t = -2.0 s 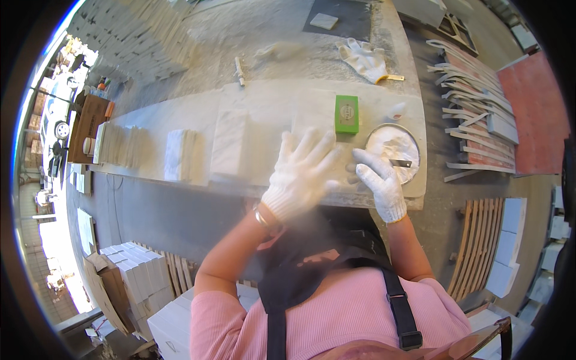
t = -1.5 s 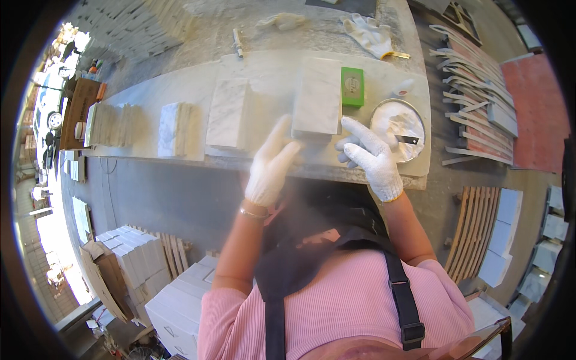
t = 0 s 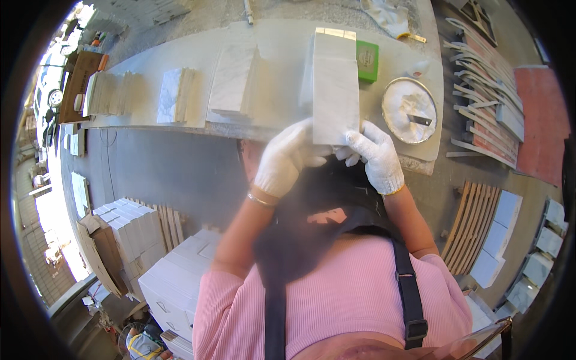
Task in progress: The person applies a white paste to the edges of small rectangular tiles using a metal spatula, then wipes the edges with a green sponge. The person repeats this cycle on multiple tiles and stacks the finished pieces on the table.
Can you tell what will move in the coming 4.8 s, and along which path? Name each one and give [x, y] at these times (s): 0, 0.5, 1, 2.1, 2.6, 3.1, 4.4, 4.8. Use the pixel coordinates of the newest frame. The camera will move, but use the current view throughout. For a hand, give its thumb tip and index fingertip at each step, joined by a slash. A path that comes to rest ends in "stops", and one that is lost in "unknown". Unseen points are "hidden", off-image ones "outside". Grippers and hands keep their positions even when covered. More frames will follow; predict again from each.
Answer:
white rectangular marble tile: [337, 99] [354, 147] [363, 149] [369, 160] [368, 148] [347, 160] [327, 150] [328, 149]
flat metal spatula: [420, 120] [420, 120] [420, 120] [420, 120] [416, 116] [428, 124] [395, 89] [383, 73]
left hand: [301, 128]/[318, 121] [328, 134]/[334, 120] [320, 140]/[329, 130] [372, 154]/[366, 142] [377, 141]/[370, 131] [348, 157]/[342, 141] [325, 140]/[320, 134] [328, 143]/[322, 134]
right hand: [350, 134]/[342, 134] [373, 182]/[367, 173] [401, 158]/[393, 148] [438, 132]/[445, 115] [423, 116]/[419, 107] [443, 132]/[444, 125] [390, 104]/[387, 98] [388, 89]/[385, 85]

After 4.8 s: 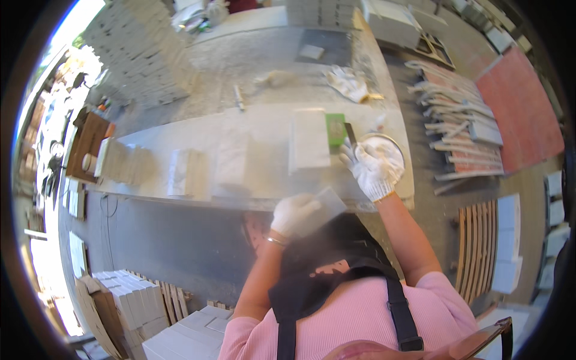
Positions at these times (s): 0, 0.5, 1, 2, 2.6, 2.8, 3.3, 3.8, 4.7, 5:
white rectangular marble tile: [319, 211] [320, 212] [324, 216] [323, 217] [323, 216] [322, 216] [317, 215] [323, 215] [358, 196] [358, 196]
flat metal spatula: [351, 136] [388, 129] [383, 180] [415, 167] [417, 163] [421, 160] [433, 151] [407, 162] [393, 168] [391, 168]
left hand: [318, 205]/[311, 199] [325, 206]/[316, 199] [326, 209]/[319, 204] [323, 209]/[319, 205] [322, 209]/[318, 206] [322, 209]/[317, 206] [313, 210]/[309, 206] [319, 205]/[316, 202] [358, 185]/[354, 185] [360, 184]/[353, 184]
right hand: [358, 148]/[355, 145] [396, 144]/[378, 135] [392, 182]/[379, 182] [422, 170]/[415, 171] [423, 161]/[418, 163] [434, 160]/[426, 158] [433, 161]/[426, 158] [421, 166]/[419, 160] [405, 169]/[402, 164] [406, 169]/[402, 163]

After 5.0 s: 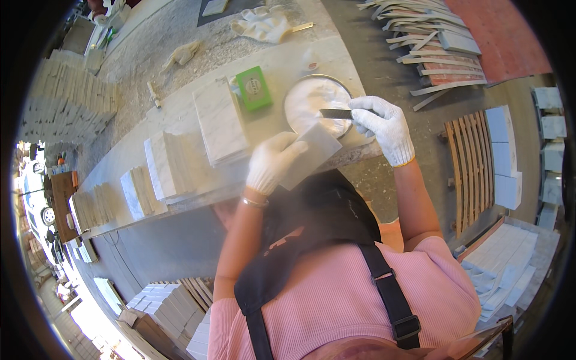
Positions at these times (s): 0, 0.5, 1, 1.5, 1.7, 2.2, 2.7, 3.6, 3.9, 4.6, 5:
flat metal spatula: [338, 113] [337, 114] [339, 113] [338, 114] [336, 115] [334, 118] [346, 109] [345, 101] stops
small white squeeze bottle: [310, 61] [310, 61] [310, 61] [310, 61] [310, 61] [310, 61] [310, 61] [324, 53] [358, 88] [355, 116] [352, 119]
right hand: [357, 112]/[351, 105] [356, 115]/[350, 106] [352, 112]/[349, 104] [355, 113]/[349, 104] [354, 115]/[348, 105] [353, 117]/[346, 108] [364, 108]/[359, 100] [321, 62]/[321, 54] [358, 100]/[361, 78] [357, 127]/[351, 104] [355, 132]/[351, 108]

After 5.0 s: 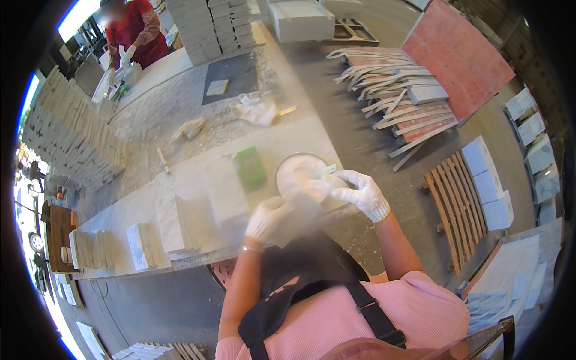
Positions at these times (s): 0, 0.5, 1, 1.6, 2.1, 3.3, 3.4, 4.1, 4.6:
small white squeeze bottle: [330, 184] [329, 185] [328, 185] [329, 186] [332, 184] [325, 188] [325, 188] [324, 188] [334, 148]
right hand: [334, 194]/[329, 176] [334, 195]/[332, 179] [335, 195]/[333, 180] [334, 196]/[332, 180] [337, 192]/[334, 176] [332, 195]/[329, 181] [332, 195]/[328, 181] [333, 194]/[326, 179] [337, 155]/[337, 141]

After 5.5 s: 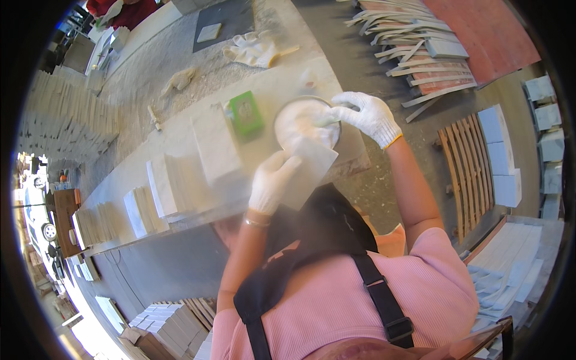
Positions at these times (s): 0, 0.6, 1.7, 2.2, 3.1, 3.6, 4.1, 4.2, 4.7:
small white squeeze bottle: [308, 80] [308, 80] [308, 80] [308, 80] [348, 92] [337, 134] stops
right hand: [337, 111]/[337, 103] [333, 117]/[329, 111] [344, 126]/[341, 118] [333, 119]/[335, 114] [345, 103]/[343, 85] [345, 141]/[340, 125] [341, 143]/[338, 126] stops

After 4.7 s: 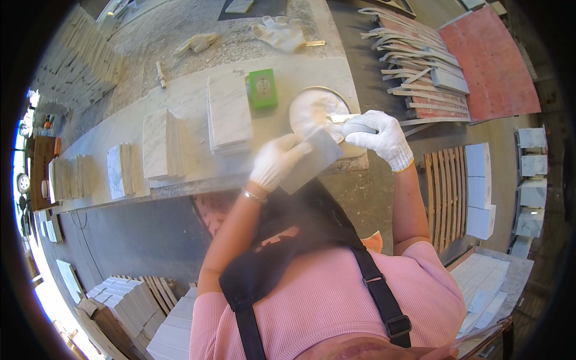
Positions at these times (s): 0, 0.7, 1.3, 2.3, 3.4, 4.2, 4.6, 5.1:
white rectangular marble tile: [308, 160] [309, 160] [299, 165] [287, 155] [238, 128] [248, 135] stops
flat metal spatula: [344, 118] [344, 118] [344, 118] hidden [335, 136] [267, 133] [271, 135] [267, 129]
small white squeeze bottle: [350, 129] [350, 127] [341, 69] hidden [328, 75] stops
left hand: [308, 147]/[302, 148] [308, 146]/[300, 149] [297, 147]/[296, 151] [282, 133]/[290, 138] [243, 116]/[244, 111] [249, 109]/[244, 87] stops
right hand: [350, 139]/[348, 123] [352, 137]/[350, 122] [332, 77]/[337, 64] [324, 115]/[326, 111] [345, 140]/[343, 134] [285, 137]/[278, 124] [291, 149]/[284, 131] [287, 141]/[278, 126]

